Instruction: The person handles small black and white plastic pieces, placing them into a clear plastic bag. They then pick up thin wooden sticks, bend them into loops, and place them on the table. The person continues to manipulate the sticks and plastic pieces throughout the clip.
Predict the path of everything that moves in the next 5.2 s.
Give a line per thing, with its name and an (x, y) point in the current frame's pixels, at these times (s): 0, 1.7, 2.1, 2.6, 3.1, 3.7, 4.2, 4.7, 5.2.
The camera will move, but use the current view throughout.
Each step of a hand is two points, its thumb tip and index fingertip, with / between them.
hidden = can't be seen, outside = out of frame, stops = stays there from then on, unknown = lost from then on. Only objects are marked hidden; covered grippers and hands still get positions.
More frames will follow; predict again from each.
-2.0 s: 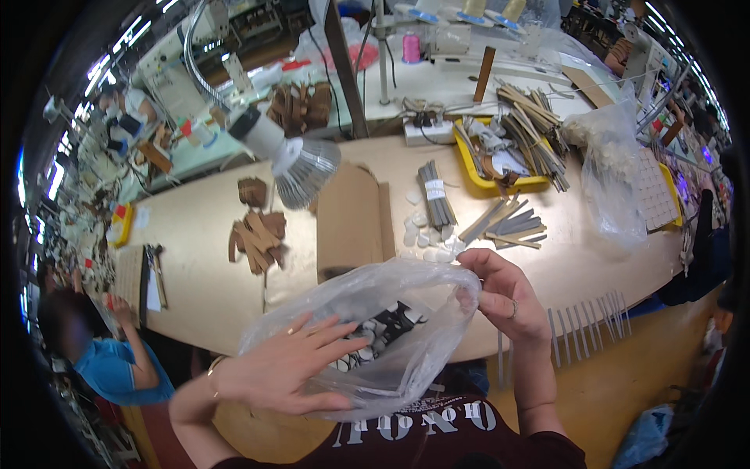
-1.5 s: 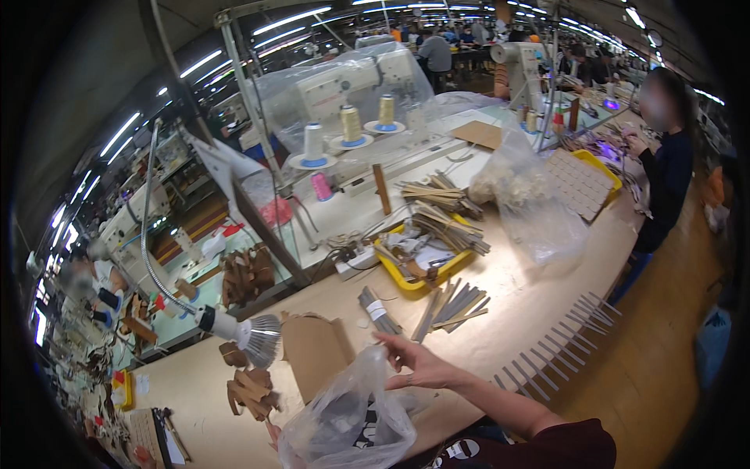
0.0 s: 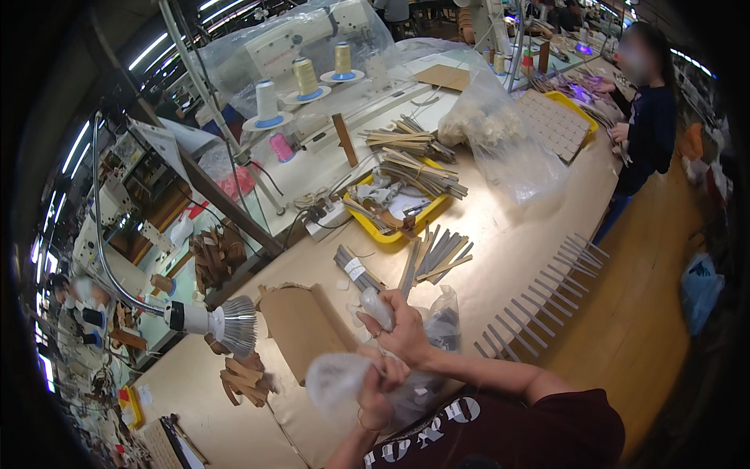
small clear plastic bag of black and white pieces: (404, 366) (419, 369) (375, 389) (399, 363) (400, 377) (398, 393) (398, 386) (396, 383) (400, 358)
left hand: (377, 367)/(387, 370) (389, 427)/(423, 413) (381, 392)/(406, 382) (366, 369)/(384, 357) (378, 411)/(353, 380) (353, 387)/(327, 399) (351, 390)/(351, 398) (378, 408)/(371, 419) (417, 434)/(384, 406)
right hand: (363, 320)/(377, 302) (379, 440)/(366, 425) (363, 378)/(377, 358) (399, 403)/(389, 399) (393, 387)/(364, 366) (353, 373)/(365, 386) (372, 355)/(380, 350) (394, 339)/(401, 335) (435, 370)/(407, 326)

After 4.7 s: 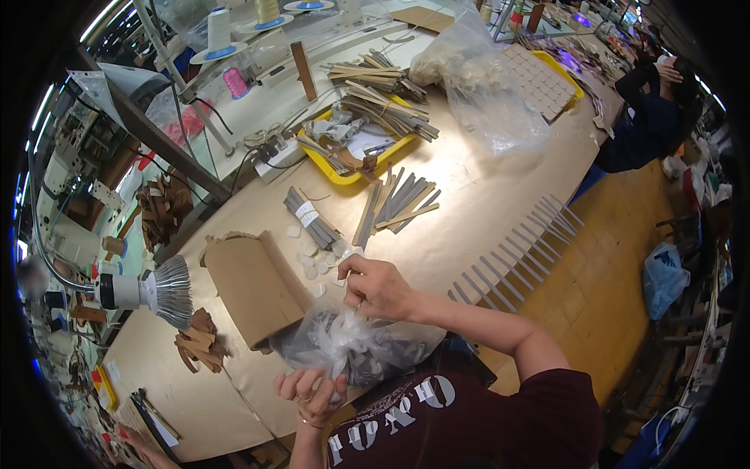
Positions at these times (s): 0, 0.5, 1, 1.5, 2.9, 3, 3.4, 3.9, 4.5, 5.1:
small clear plastic bag of black and white pieces: (354, 348) (357, 329) (603, 138) (570, 149) stops
bunch of small white plastic pieces: (325, 264) (325, 264) (325, 264) (347, 262) (356, 285) (361, 285) (368, 305) (371, 313) (354, 323) (362, 313)
left hand: (337, 373)/(330, 386) (382, 424)/(342, 386) (353, 323)/(319, 297) (311, 240)/(291, 222) (382, 311)/(344, 288) (386, 312)/(351, 288) (388, 310)/(347, 282) (377, 319)/(365, 307) (378, 346)/(324, 313) (343, 347)/(328, 336)
right hand: (351, 296)/(358, 291) (398, 339)/(365, 288) (603, 107)/(624, 112) (468, 183)/(468, 165) (389, 271)/(370, 262) (390, 272)/(371, 263) (382, 294)/(363, 284) (397, 258)/(382, 248) (381, 336)/(359, 296) (355, 317)/(357, 309)

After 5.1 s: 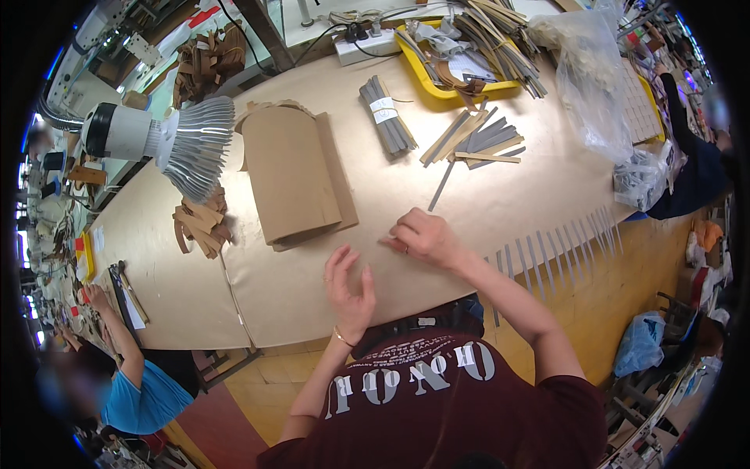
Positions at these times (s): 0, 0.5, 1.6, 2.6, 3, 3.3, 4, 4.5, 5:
bunch of small white plastic pieces: (401, 238) (492, 212) (464, 225) (532, 209) (534, 212) (594, 162) hidden hidden hidden
large clear plastic bag of cream pieces: (585, 76) (585, 76) (585, 76) (585, 76) (592, 75) (603, 55) (584, 47) (588, 49) (595, 67)
left hand: (366, 269)/(355, 252) (433, 248)/(430, 232) (459, 233)/(459, 215) (576, 172)/(592, 155) (572, 152)/(587, 139) (583, 106)/(588, 91) (579, 128)/(599, 119) (551, 60)/(554, 51) (572, 103)/(586, 78)
right hand: (390, 240)/(396, 232) (496, 177)/(490, 192) (476, 196)/(466, 194) (528, 210)/(528, 204) (527, 209)/(528, 207) (582, 151)/(579, 153) (564, 57)/(569, 51) (576, 108)/(580, 88) (626, 131)/(626, 126)

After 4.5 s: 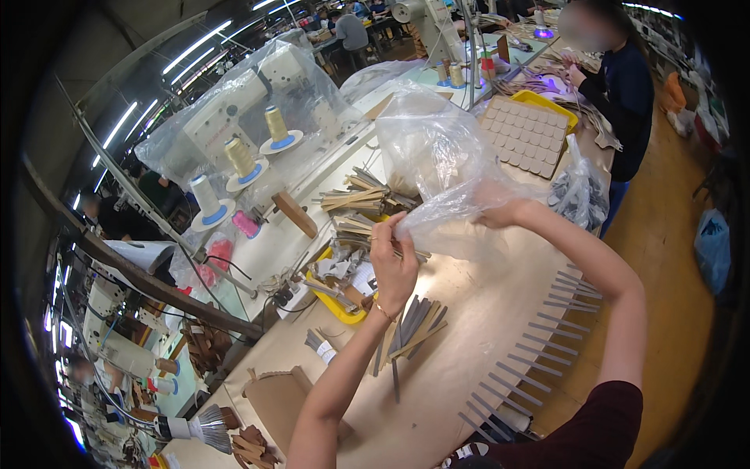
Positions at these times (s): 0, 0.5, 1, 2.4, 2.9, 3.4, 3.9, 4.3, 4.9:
large clear plastic bag of cream pieces: (436, 164) (450, 176) (450, 151) (410, 156) (397, 145) (460, 181) (482, 193) (460, 214) (469, 218)
left hand: (401, 231)/(400, 218) (442, 249)/(427, 226) (447, 255)/(443, 243) outside unknown
right hand: (472, 220)/(463, 199) (528, 185)/(525, 179) (515, 51)/(508, 42) outside outside outside (461, 119)/(469, 108) (475, 230)/(465, 222) (480, 251)/(473, 245)

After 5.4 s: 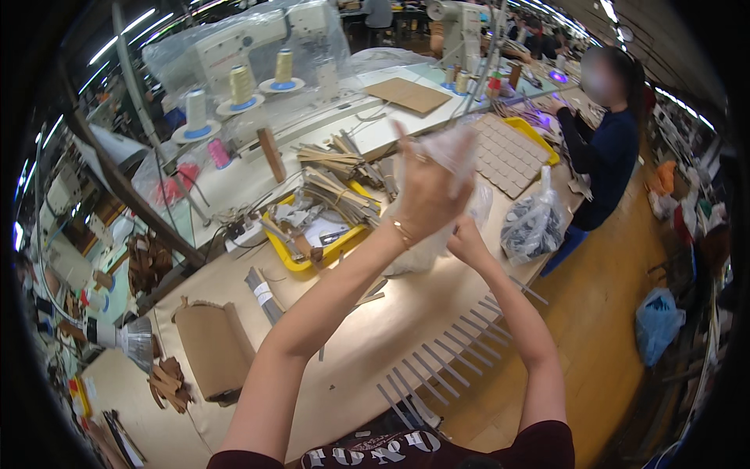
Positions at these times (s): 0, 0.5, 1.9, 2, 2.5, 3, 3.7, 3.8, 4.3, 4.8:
large clear plastic bag of cream pieces: (436, 211) (437, 219) (438, 238) (436, 237) (429, 249) (427, 243) (432, 241) (435, 241) (445, 223) (444, 223)
left hand: (469, 171)/(461, 122) (484, 252)/(486, 176) (458, 171)/(460, 176) (479, 205)/(460, 200) (460, 207)/(475, 194) (441, 241)/(442, 207) (415, 204)/(415, 201) (422, 202)/(423, 199) (453, 201)/(432, 209) (434, 238)/(431, 240)
right hand: (440, 234)/(434, 214) (501, 223)/(497, 209) (490, 166)/(492, 177) (482, 164)/(488, 175) (469, 210)/(478, 211) (444, 257)/(450, 172) (454, 180)/(438, 209) (444, 176)/(438, 204) (457, 153)/(471, 161) (467, 145)/(472, 152)

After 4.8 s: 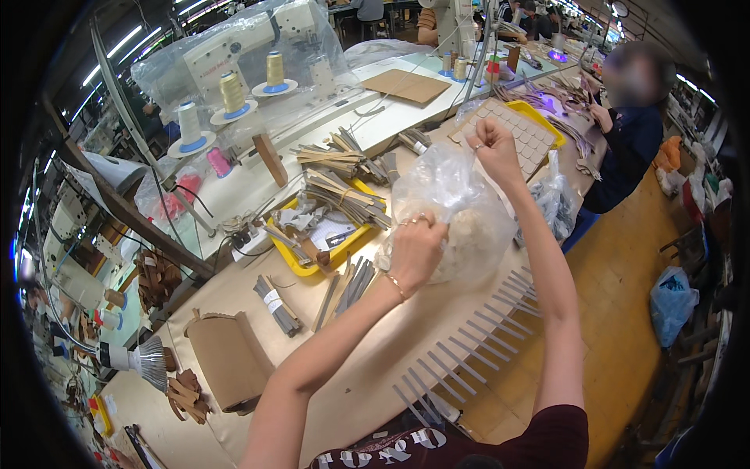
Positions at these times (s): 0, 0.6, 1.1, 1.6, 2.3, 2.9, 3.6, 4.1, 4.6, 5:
large clear plastic bag of cream pieces: (451, 217) (451, 218) (445, 216) (431, 214) (425, 214) (438, 217) (456, 221) (451, 228) (448, 234) (477, 108)
left hand: (442, 234)/(439, 236) (450, 222)/(440, 226) (462, 199)/(445, 212) (414, 191)/(415, 183) (408, 198)/(409, 187) (423, 197)/(432, 182) (482, 233)/(453, 238) (489, 282)/(468, 299) (465, 347)/(450, 343) (421, 402)/(413, 402)
right hand: (469, 134)/(476, 141) (459, 136)/(465, 145) (448, 136)/(445, 142) (443, 222)/(448, 174) (434, 237)/(447, 193) (454, 219)/(462, 196) (500, 165)/(514, 167) (509, 152)/(515, 159) (483, 213)/(490, 174) (517, 57)/(524, 50)

